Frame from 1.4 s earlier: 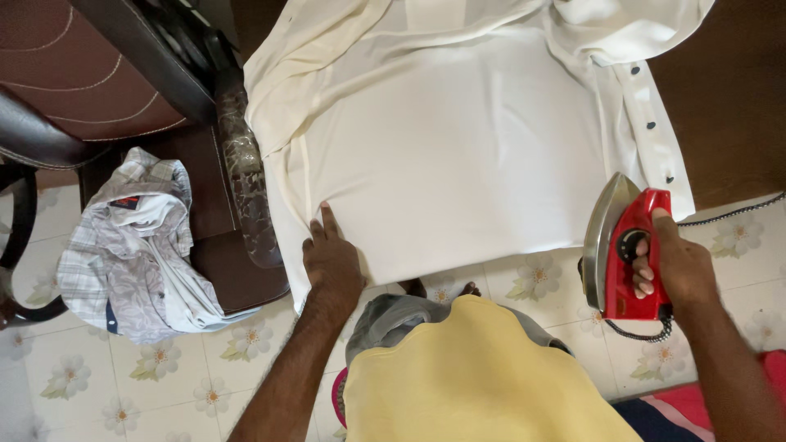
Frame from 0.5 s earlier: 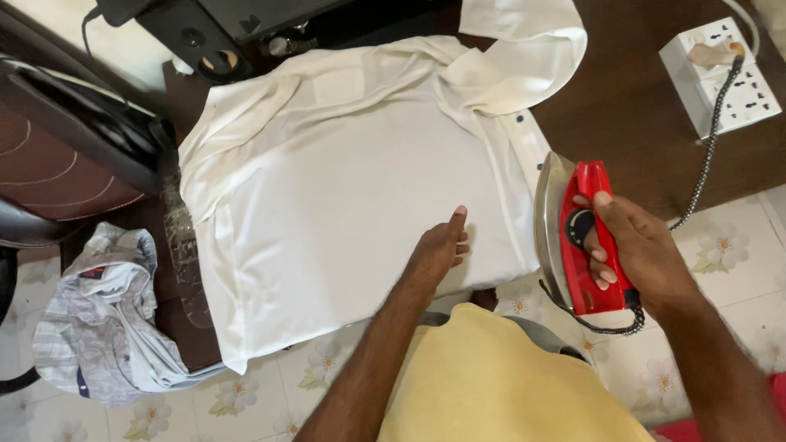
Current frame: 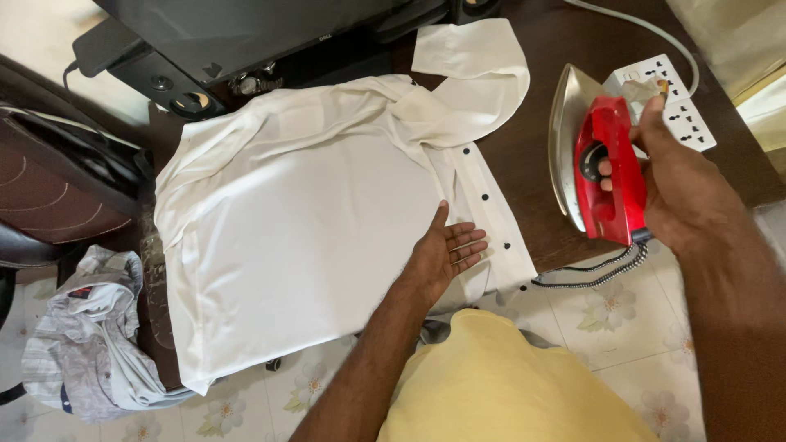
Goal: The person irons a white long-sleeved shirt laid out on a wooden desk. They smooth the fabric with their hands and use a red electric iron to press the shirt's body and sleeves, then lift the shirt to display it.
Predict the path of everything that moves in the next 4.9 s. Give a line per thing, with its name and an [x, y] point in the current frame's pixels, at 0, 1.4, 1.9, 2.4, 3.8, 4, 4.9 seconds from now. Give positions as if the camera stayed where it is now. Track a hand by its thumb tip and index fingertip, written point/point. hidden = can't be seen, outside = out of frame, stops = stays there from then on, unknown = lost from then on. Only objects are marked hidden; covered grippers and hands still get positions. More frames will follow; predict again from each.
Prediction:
red electric iron: [598, 160] [604, 144] [613, 154] stops
white long-sleeved shirt: [338, 215] [338, 215] [338, 215] [338, 215] [343, 195] [348, 194] [341, 185]
left hand: [443, 204]/[474, 227] [423, 214]/[456, 232] [381, 229]/[410, 235] [264, 270]/[258, 267] [257, 182]/[226, 169] [258, 182]/[226, 169] [252, 253]/[215, 237]
right hand: [656, 113]/[615, 139] [672, 151]/[637, 158] [667, 184]/[650, 177] [465, 232]/[466, 213] [360, 139]/[381, 108] [364, 140]/[381, 107] [390, 211]/[412, 179]

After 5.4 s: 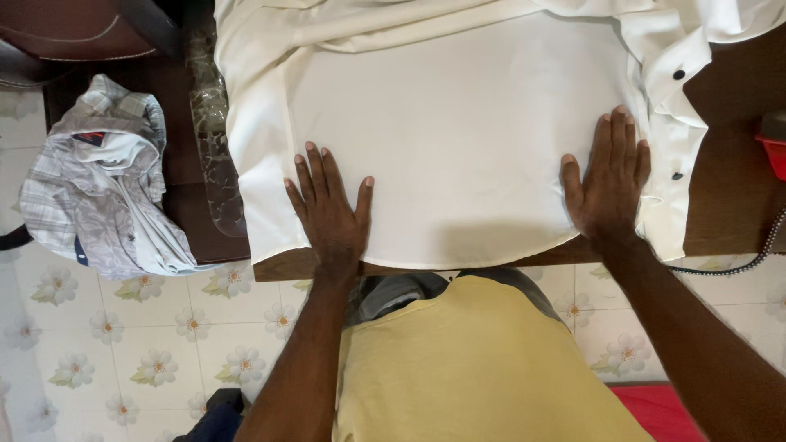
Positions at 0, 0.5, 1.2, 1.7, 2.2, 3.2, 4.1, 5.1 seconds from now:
red electric iron: [775, 147] [775, 147] [775, 147] [775, 147] outside [729, 172] [399, 165] [383, 171]
left hand: [369, 181]/[322, 151] [421, 185]/[377, 146] [732, 196]/[699, 142] outside outside/[762, 162] [593, 212]/[565, 194] [296, 195]/[294, 182] [304, 192]/[298, 176]
right hand: [569, 161]/[610, 119] [563, 181]/[605, 140] outside outside outside outside [341, 159]/[361, 188] [317, 151]/[331, 187]

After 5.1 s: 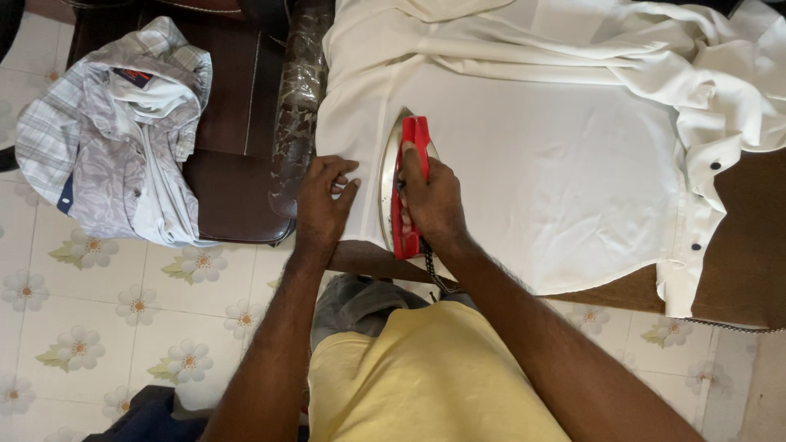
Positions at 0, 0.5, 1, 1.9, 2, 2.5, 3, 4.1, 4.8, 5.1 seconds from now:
red electric iron: [409, 184] [415, 188] [432, 177] [451, 178] [454, 186] [467, 187] [495, 185] [566, 181] [588, 204] [611, 193]
left hand: [359, 182]/[358, 165] [358, 182]/[358, 165] [361, 179]/[359, 164] [381, 227]/[383, 144] [377, 230]/[384, 143] [376, 230]/[382, 142] stops
right hand: [407, 147]/[401, 185] [416, 150]/[413, 193] [434, 146]/[434, 186] [458, 143]/[453, 182] [463, 149]/[459, 189] [484, 146]/[477, 190] [519, 146]/[506, 189] [612, 143]/[588, 177] [640, 167]/[614, 196] [672, 157]/[647, 183]

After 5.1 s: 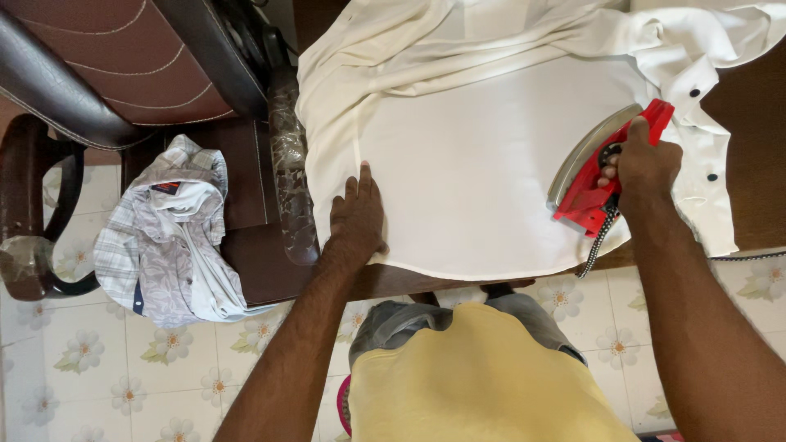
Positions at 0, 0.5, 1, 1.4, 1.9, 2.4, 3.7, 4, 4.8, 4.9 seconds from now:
red electric iron: [605, 168] [627, 178] [636, 184] [647, 193] [657, 210] [584, 216] [552, 228] [488, 223] [423, 233] [427, 242]
right hand: [635, 119]/[622, 149] [660, 129]/[643, 158] [668, 138]/[655, 167] [671, 148]/[665, 179] [684, 145]/[668, 207] [588, 201]/[612, 223] [554, 206]/[579, 230] [487, 195]/[512, 228] [414, 205]/[441, 240] [415, 222]/[447, 251]

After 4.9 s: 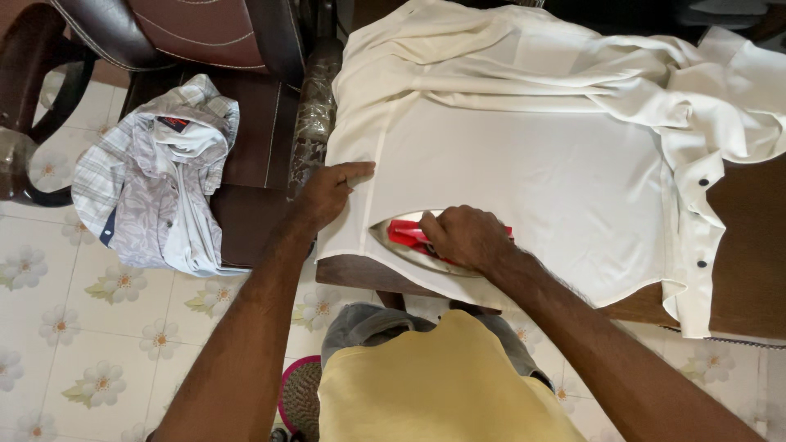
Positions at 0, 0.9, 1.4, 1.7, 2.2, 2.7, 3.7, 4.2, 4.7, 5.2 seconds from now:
red electric iron: [432, 239] [442, 256] [471, 258] [491, 265] [515, 272] [574, 271] [489, 202] [525, 193] [588, 202] [636, 223]
left hand: [350, 183]/[373, 168] [366, 194]/[374, 174] [376, 226]/[376, 175] [376, 223]/[376, 174] [376, 223]/[377, 173] [376, 225]/[377, 176] [415, 218]/[392, 184] stops
right hand: [426, 217]/[450, 253] [438, 238]/[461, 268] [470, 237]/[493, 269] [497, 246]/[517, 273] [519, 258]/[537, 283] [593, 260]/[609, 282] [494, 163]/[486, 198] [544, 155]/[524, 194] [624, 162]/[594, 199] [687, 186]/[649, 217]

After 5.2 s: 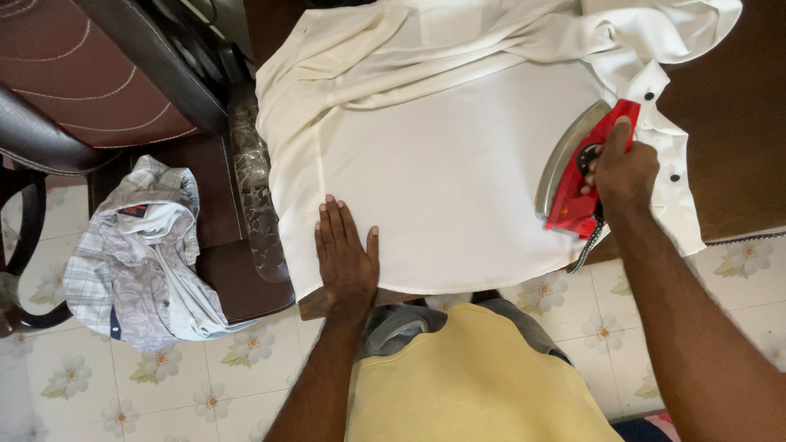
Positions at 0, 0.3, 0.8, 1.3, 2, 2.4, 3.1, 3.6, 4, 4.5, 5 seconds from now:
red electric iron: [586, 168] [599, 176] [615, 227] [632, 242] outside outside outside outside outside outside outside
right hand: [621, 117]/[597, 158] [636, 127]/[611, 166] [649, 185]/[628, 222] [652, 200]/[625, 231] [722, 243]/[688, 264] outside outside outside outside outside [749, 245]/[758, 222]

